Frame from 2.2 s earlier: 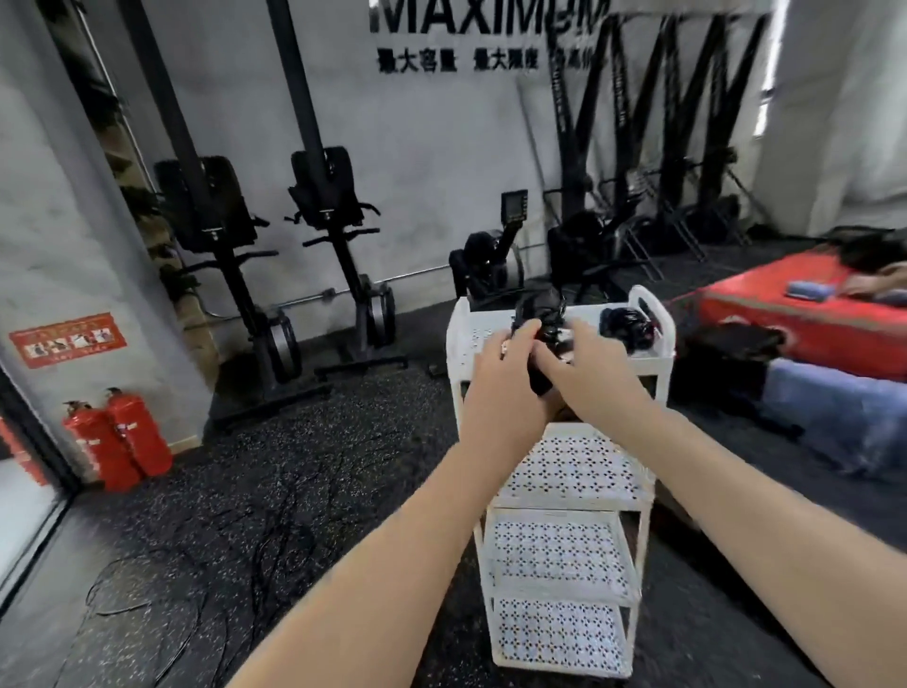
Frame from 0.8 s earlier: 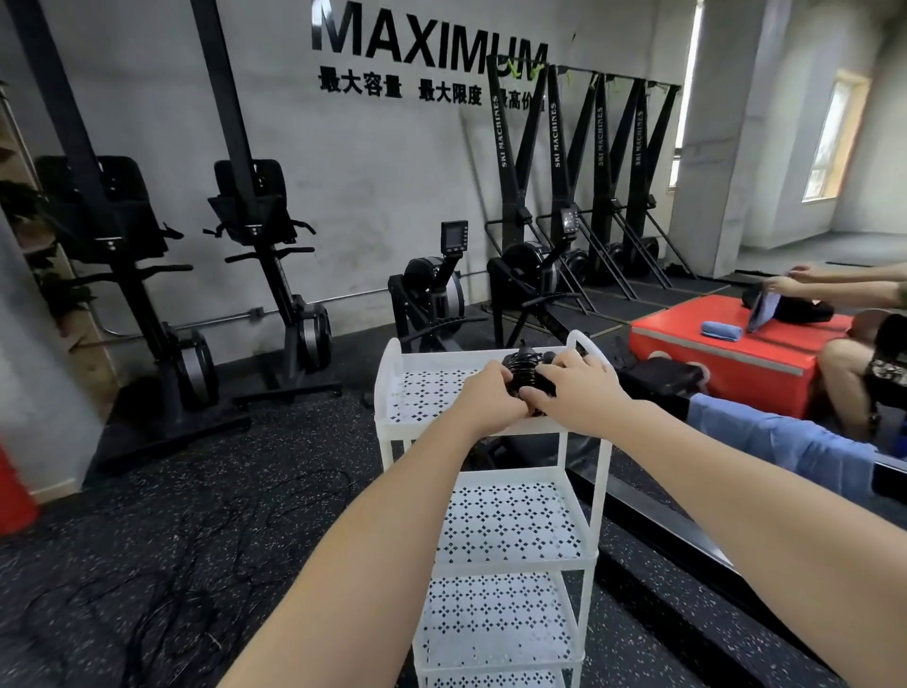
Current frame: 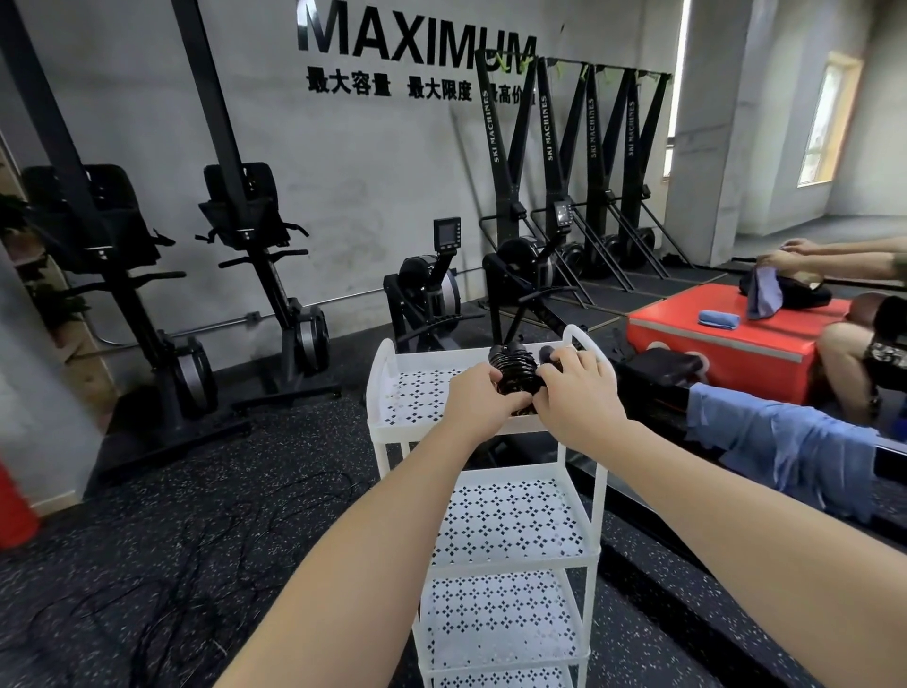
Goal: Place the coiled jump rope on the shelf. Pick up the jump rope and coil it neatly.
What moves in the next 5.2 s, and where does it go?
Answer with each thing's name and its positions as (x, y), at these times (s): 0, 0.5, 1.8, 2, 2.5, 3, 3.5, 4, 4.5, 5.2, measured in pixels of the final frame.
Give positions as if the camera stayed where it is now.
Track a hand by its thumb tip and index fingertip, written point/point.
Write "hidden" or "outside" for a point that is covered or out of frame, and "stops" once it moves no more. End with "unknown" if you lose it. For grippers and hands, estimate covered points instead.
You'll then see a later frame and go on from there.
left hand: (529, 392)/(500, 375) (480, 388)/(490, 380) outside outside outside outside outside outside outside outside
right hand: (546, 394)/(551, 389) (503, 394)/(498, 382) outside outside outside outside outside outside outside outside

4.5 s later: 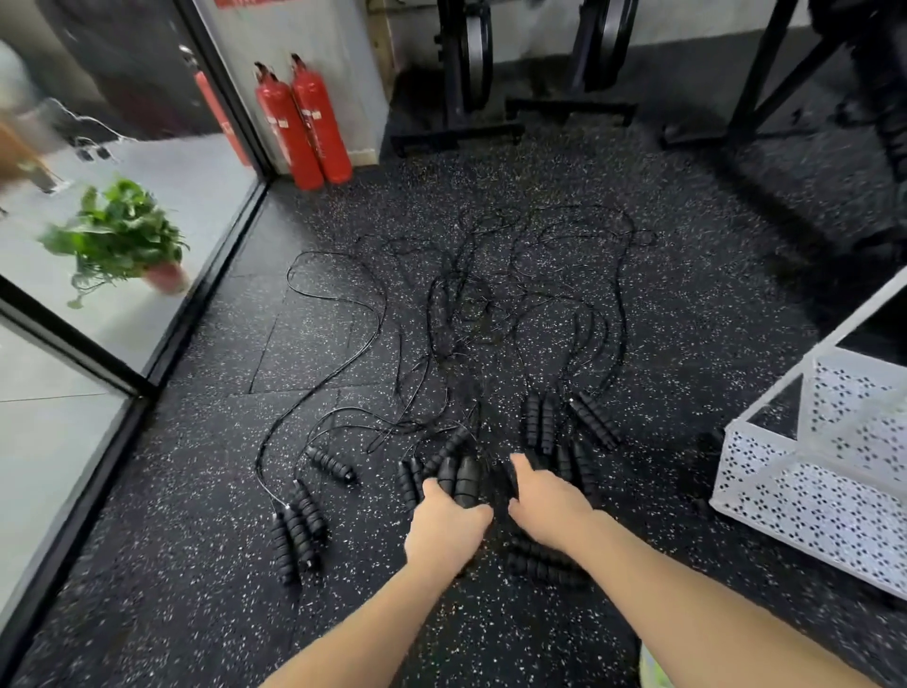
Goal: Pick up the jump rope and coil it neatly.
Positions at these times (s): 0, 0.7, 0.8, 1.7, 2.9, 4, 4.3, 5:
black jump rope with foam handles: (458, 482) (423, 466) (413, 454) (389, 404) (372, 280) hidden hidden hidden
left hand: (485, 507)/(452, 493) (467, 493)/(425, 442) (465, 479)/(418, 435) (480, 410)/(424, 378) (470, 321)/(394, 265) (566, 652)/(416, 517) outside/(504, 672) (559, 582)/(500, 499)
right hand: (516, 498)/(514, 453) (467, 410)/(473, 425) (461, 386)/(471, 411) (458, 437)/(447, 447) (459, 439)/(444, 386) (517, 512)/(507, 511) (756, 543)/(708, 470) (546, 449)/(546, 505)

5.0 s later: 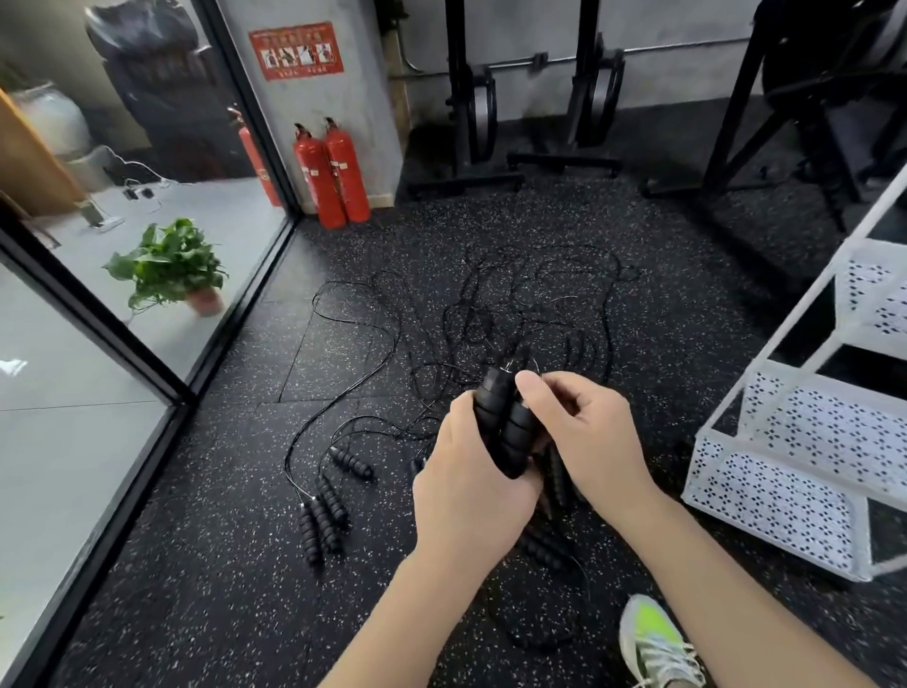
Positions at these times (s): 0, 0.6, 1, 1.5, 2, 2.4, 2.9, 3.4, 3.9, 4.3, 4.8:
black jump rope with foam handles: (506, 424) (515, 427) (507, 419) (429, 390) (423, 387) (447, 394) (501, 415) (475, 396) (463, 394) (467, 452) (463, 392)
left hand: (532, 461)/(498, 409) (522, 465)/(503, 385) (523, 460)/(496, 441) (442, 357)/(454, 347) (461, 376)/(456, 355) (493, 391)/(486, 369) (508, 436)/(421, 328) (461, 419)/(459, 389) (429, 401)/(434, 368) (414, 468)/(450, 408) (416, 426)/(434, 364)
right hand: (522, 376)/(522, 407) (555, 353)/(530, 378) (557, 358)/(537, 383) (481, 447)/(475, 398) (474, 450)/(479, 426) (516, 390)/(472, 405) (547, 365)/(562, 413) (538, 387)/(520, 419) (485, 421)/(501, 439) (503, 435)/(512, 415) (486, 436)/(465, 443)

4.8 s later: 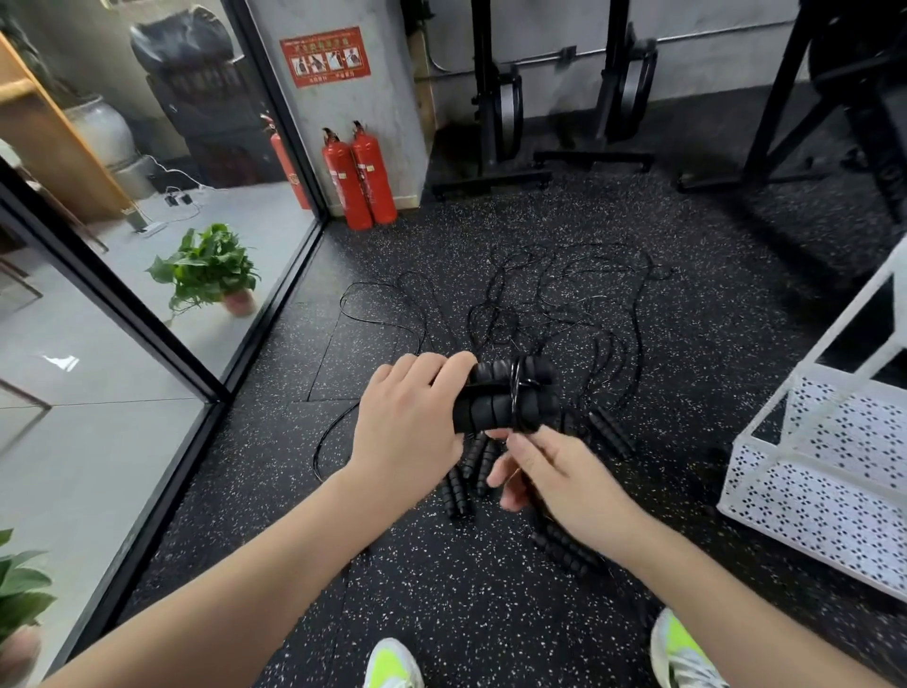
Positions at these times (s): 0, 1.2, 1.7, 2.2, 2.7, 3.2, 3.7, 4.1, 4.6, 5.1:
black jump rope with foam handles: (489, 397) (506, 446) (489, 371) (501, 429) (520, 450) (507, 379) (504, 409) (527, 471) (531, 445) (536, 454)
left hand: (441, 430)/(459, 368) (453, 425)/(486, 386) (427, 397)/(447, 351) (444, 419)/(476, 379) (466, 414)/(501, 391) (448, 400)/(467, 357) (450, 403)/(469, 380) (498, 416)/(514, 412) (498, 403)/(524, 372) (501, 409)/(515, 385)
right hand: (513, 442)/(491, 449) (553, 403)/(535, 400) (475, 475)/(474, 485) (518, 414)/(528, 407) (549, 399)/(542, 400) (475, 465)/(462, 464) (507, 422)/(527, 420) (555, 412)/(556, 401) (549, 390)/(550, 434) (555, 402)/(535, 414)

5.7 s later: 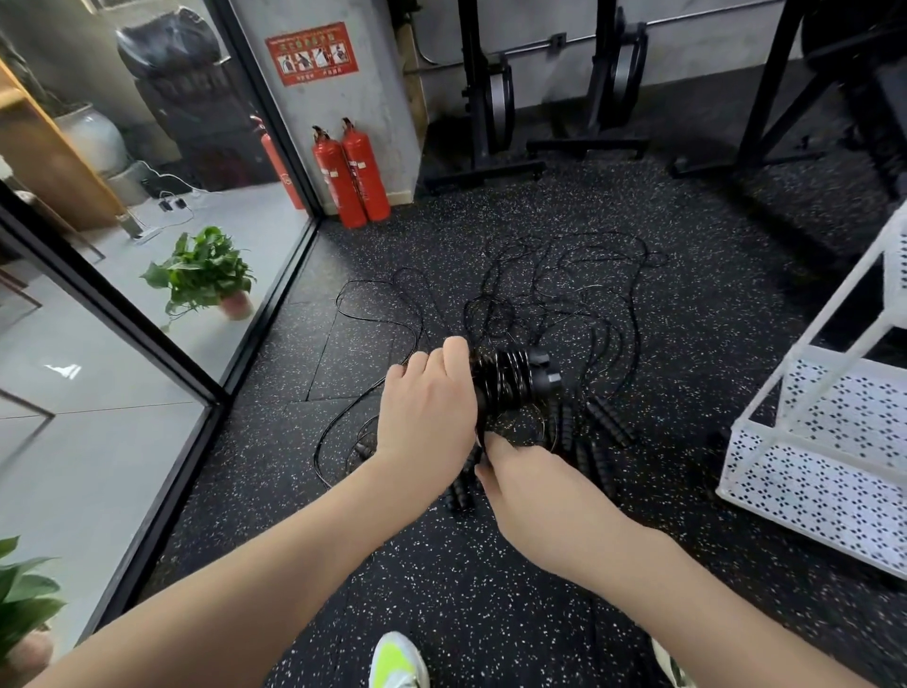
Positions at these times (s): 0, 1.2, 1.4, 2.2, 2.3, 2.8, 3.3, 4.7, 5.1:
black jump rope with foam handles: (500, 380) (529, 433) (515, 395) (533, 460) (535, 460) (560, 428) (498, 387) (466, 372) (470, 371)
left hand: (446, 398)/(453, 364) (493, 426)/(491, 396) (476, 422)/(479, 369) (457, 452)/(509, 416) (458, 457)/(506, 419) (488, 437)/(521, 373) (486, 421)/(470, 380) (517, 427)/(475, 393) (518, 456)/(465, 377)
right hand: (476, 459)/(481, 455) (542, 440)/(534, 449) (497, 448)/(492, 474) (523, 438)/(512, 423) (532, 425)/(521, 417) (542, 411)/(521, 421) (493, 453)/(508, 453) (510, 423)/(497, 405) (522, 414)/(499, 398)

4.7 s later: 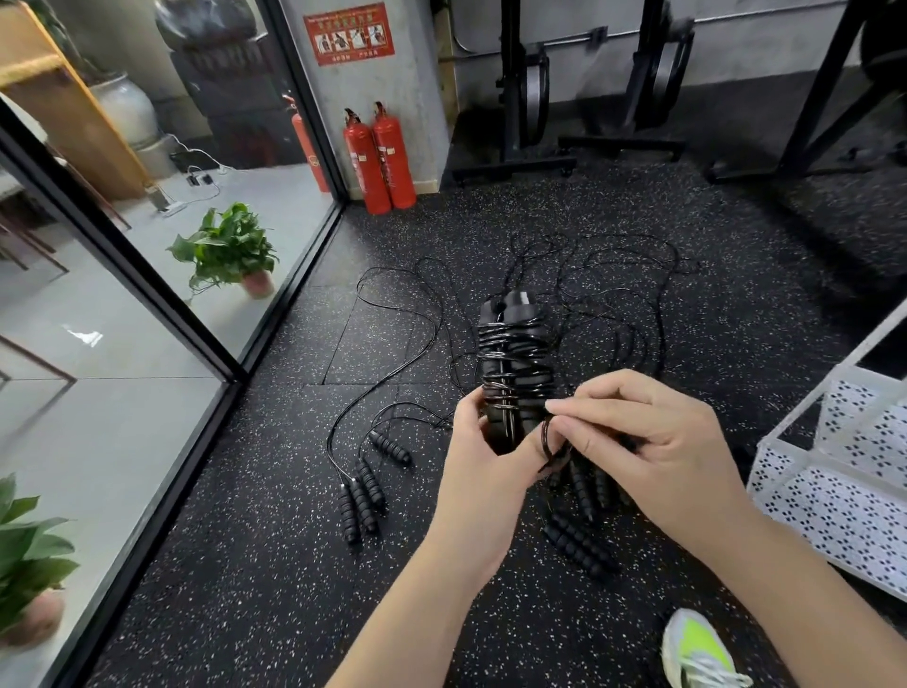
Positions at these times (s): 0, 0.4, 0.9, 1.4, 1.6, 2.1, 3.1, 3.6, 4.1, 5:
black jump rope with foam handles: (514, 369) (520, 368) (533, 372) (534, 370) (537, 369) (541, 367) (513, 358) (502, 350) (498, 347) (519, 358)
left hand: (567, 430)/(518, 391) (566, 461)/(510, 374) (555, 430)/(525, 373) (536, 415)/(521, 374) (535, 416)/(529, 373) (550, 437)/(528, 372) (509, 392)/(510, 368) (506, 385)/(487, 353) (503, 386)/(500, 365) (530, 393)/(506, 367)
right hand: (562, 426)/(549, 406) (574, 417)/(551, 399) (573, 422)/(549, 389) (564, 419)/(543, 377) (563, 413)/(541, 369) (560, 414)/(546, 388) (562, 421)/(552, 411) (541, 445)/(540, 409) (566, 419)/(548, 388) (555, 415)/(544, 385)

